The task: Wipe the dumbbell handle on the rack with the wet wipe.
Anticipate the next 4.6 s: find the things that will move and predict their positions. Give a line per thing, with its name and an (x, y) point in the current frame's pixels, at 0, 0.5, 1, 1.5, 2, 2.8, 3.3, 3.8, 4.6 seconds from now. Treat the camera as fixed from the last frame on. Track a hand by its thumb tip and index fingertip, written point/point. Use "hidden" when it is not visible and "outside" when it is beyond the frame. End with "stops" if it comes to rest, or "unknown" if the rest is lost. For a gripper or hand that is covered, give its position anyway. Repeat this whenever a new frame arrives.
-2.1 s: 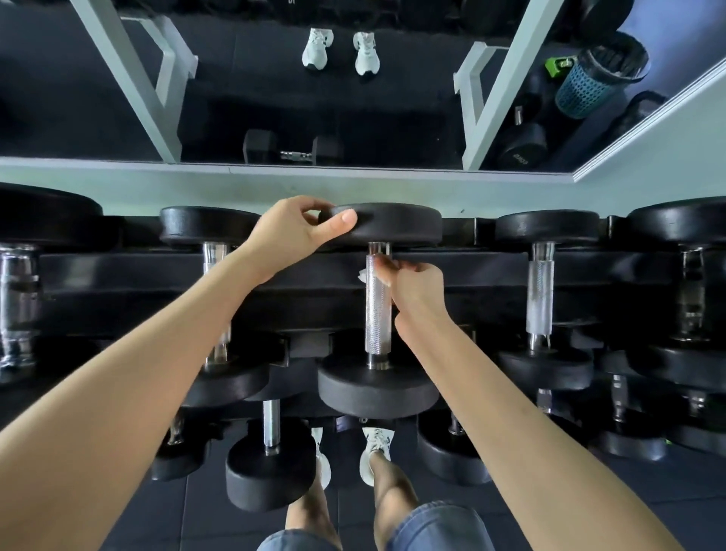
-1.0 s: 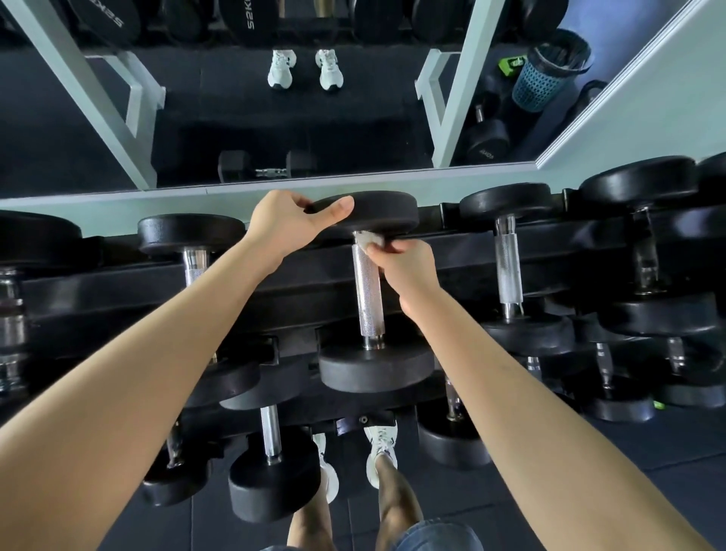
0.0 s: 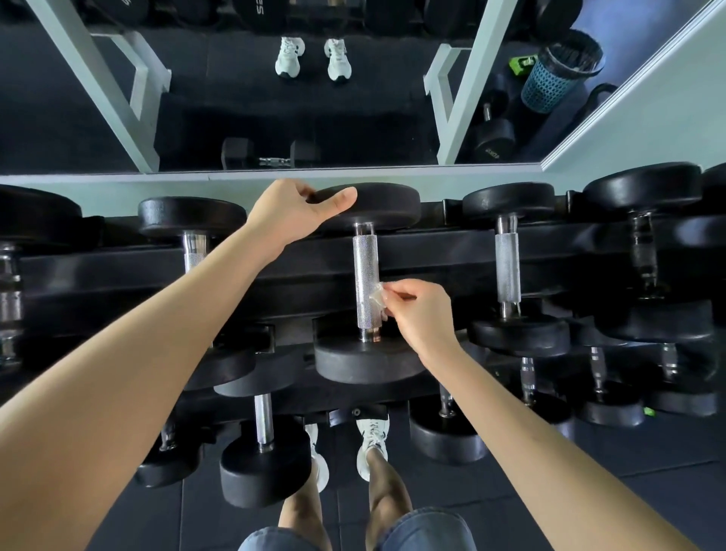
white wet wipe: (378, 295) (385, 306) (371, 303) (376, 305) (374, 292) (381, 280) (384, 273) (376, 240) (390, 315)
left hand: (357, 186)/(325, 205) (353, 184)/(323, 195) (355, 184)/(323, 196) (355, 184)/(323, 199) (354, 185)/(324, 200) (347, 203)/(326, 201) (347, 200)/(329, 189) (367, 202)/(337, 189) (367, 203)/(338, 192)
right hand: (384, 291)/(376, 294) (382, 319)/(380, 312) (388, 293)/(384, 285) (376, 304)/(387, 322) (365, 292)/(368, 292) (358, 286)/(357, 274) (376, 281)/(381, 253) (372, 234)/(370, 242) (378, 299)/(389, 333)

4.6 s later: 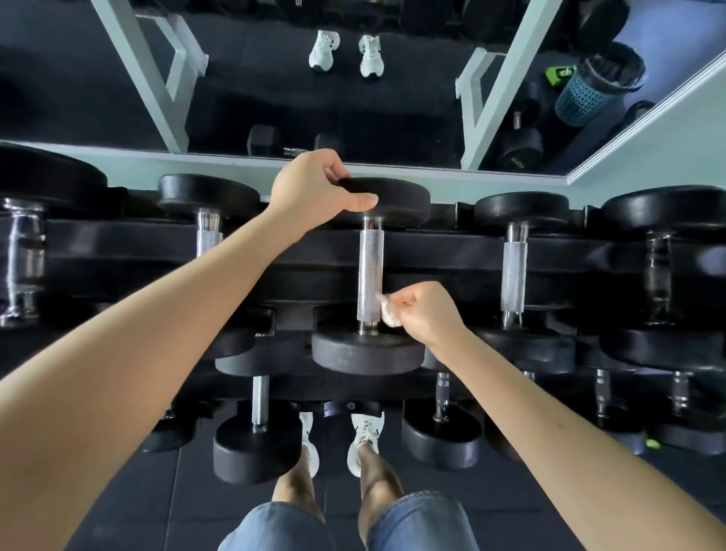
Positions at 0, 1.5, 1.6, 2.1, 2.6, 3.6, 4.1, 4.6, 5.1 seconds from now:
white wet wipe: (389, 310) (175, 244) (190, 229) (179, 226) (178, 264) (198, 278) (202, 319) (216, 271) (220, 269)
small black dumbbell: (209, 241) (198, 269) (198, 268) (200, 269) (198, 267) (198, 266) (198, 267) (196, 267) (192, 265)
left hand: (376, 197)/(349, 184) (175, 183)/(181, 167) (175, 183)/(181, 167) (177, 184)/(179, 170) (173, 184)/(176, 170) stops
right hand: (378, 294)/(385, 328) (175, 235)/(190, 247) (197, 226)/(207, 231) (174, 238)/(196, 258) (185, 268)/(174, 297) (210, 278)/(204, 280) (216, 310)/(198, 311) (212, 282)/(221, 253) (221, 270)/(216, 295)

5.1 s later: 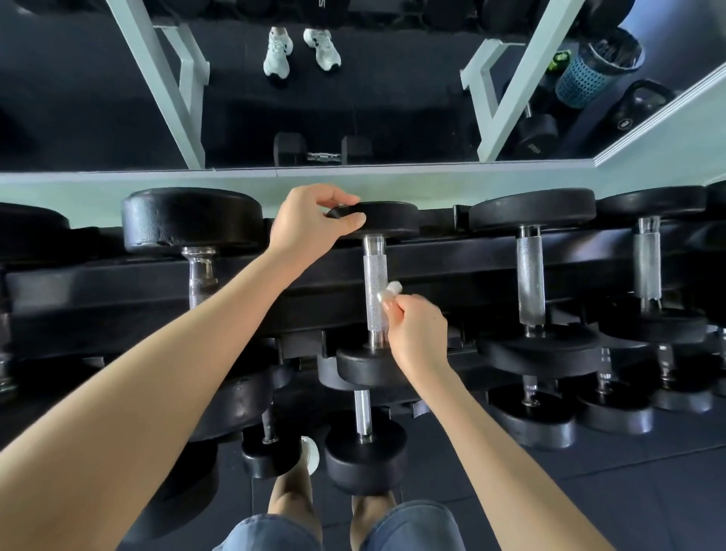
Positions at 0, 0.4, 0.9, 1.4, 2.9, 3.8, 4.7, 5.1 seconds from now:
white wet wipe: (390, 292) (384, 246) (389, 300) (390, 306) hidden (381, 276) (387, 288) (390, 303)
left hand: (364, 213)/(361, 200) (375, 205)/(359, 202) (375, 206)/(361, 203) (374, 203)/(361, 200) (353, 216)/(340, 211) stops
right hand: (393, 293)/(389, 318) (386, 256)/(381, 260) (388, 296)/(387, 332) (397, 307)/(389, 285) (358, 292)/(360, 298) (382, 265)/(378, 281) (389, 278)/(395, 302) (389, 295)/(383, 308)

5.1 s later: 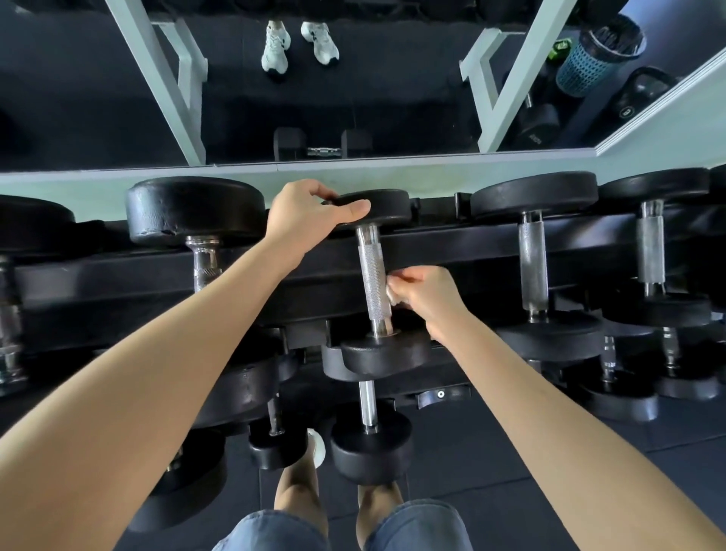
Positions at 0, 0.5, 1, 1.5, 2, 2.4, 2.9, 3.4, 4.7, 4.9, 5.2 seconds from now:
white wet wipe: (392, 291) (379, 283) (379, 292) (375, 270) (377, 287) (381, 317) (378, 267) (376, 248) (380, 244) (374, 261) (372, 250)
left hand: (368, 199)/(340, 196) (344, 208)/(332, 202) (396, 199)/(346, 197) (375, 206)/(334, 193) (376, 207)/(335, 198) (378, 207)/(335, 199) (377, 207)/(336, 195) (374, 204)/(334, 195) (388, 196)/(346, 203) (361, 199)/(330, 201) (360, 198)/(331, 201)
right hand: (391, 283)/(386, 296) (361, 287)/(384, 306) (384, 292)/(373, 295) (370, 263)/(368, 290) (375, 280)/(395, 317) (389, 314)/(395, 340) (372, 266)/(370, 288) (372, 250)/(364, 265) (385, 231)/(382, 267) (372, 252)/(388, 292) (370, 241)/(389, 270)

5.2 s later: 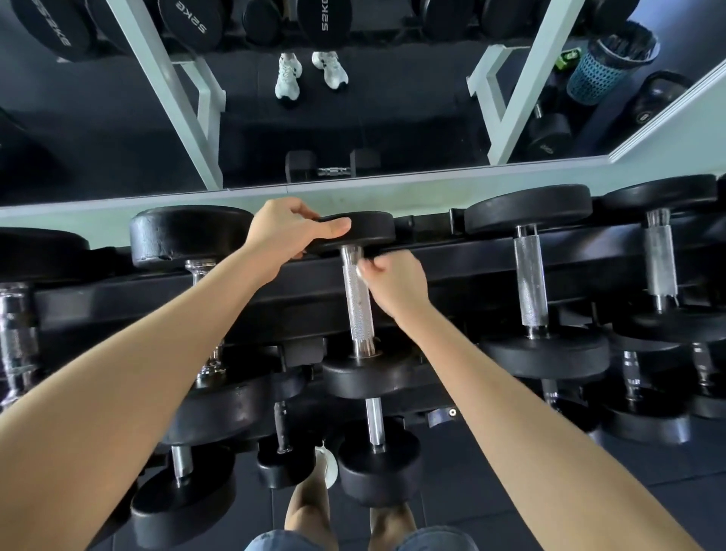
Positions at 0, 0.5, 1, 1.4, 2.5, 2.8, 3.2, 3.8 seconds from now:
white wet wipe: (363, 269) (379, 326) (383, 307) (302, 326) (209, 347) (215, 322) (195, 307) (194, 290)
small black dumbbell: (358, 302) (361, 301) (375, 305) (367, 298) stops
left hand: (348, 220)/(322, 223) (357, 218)/(325, 225) (371, 242)/(342, 220) (252, 277)/(246, 233) (157, 256)/(172, 225) stops
right hand: (362, 260)/(378, 289) (380, 312)/(390, 351) (376, 297)/(379, 326) (297, 310)/(298, 352) (212, 344)/(210, 363) (218, 309)/(216, 330) (199, 298)/(190, 307) (192, 312)/(200, 316)

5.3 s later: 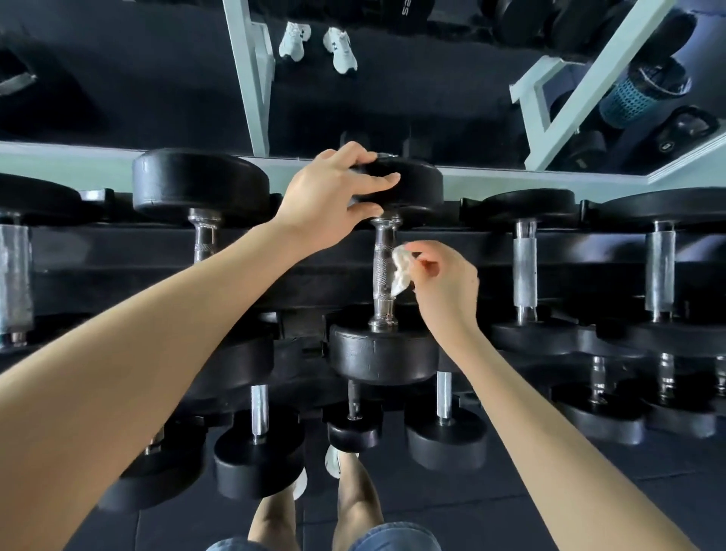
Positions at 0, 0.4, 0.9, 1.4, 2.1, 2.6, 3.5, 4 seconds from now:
white wet wipe: (400, 269) (398, 269) (398, 242) (397, 264) (402, 280) (395, 300) (384, 248) (385, 244)
left hand: (376, 203)/(396, 171) (375, 202)/(396, 171) (375, 206)/(394, 174) (374, 206)/(392, 174) (410, 186)/(373, 157) (363, 192)/(345, 164) (395, 177)/(348, 185) (399, 178)/(347, 188)
right hand: (415, 255)/(398, 252) (393, 258)/(395, 248) (402, 231)/(397, 228) (396, 247)/(395, 275) (380, 280)/(380, 259) (371, 279)/(371, 259) (384, 242)/(383, 251) (385, 236)/(380, 249)

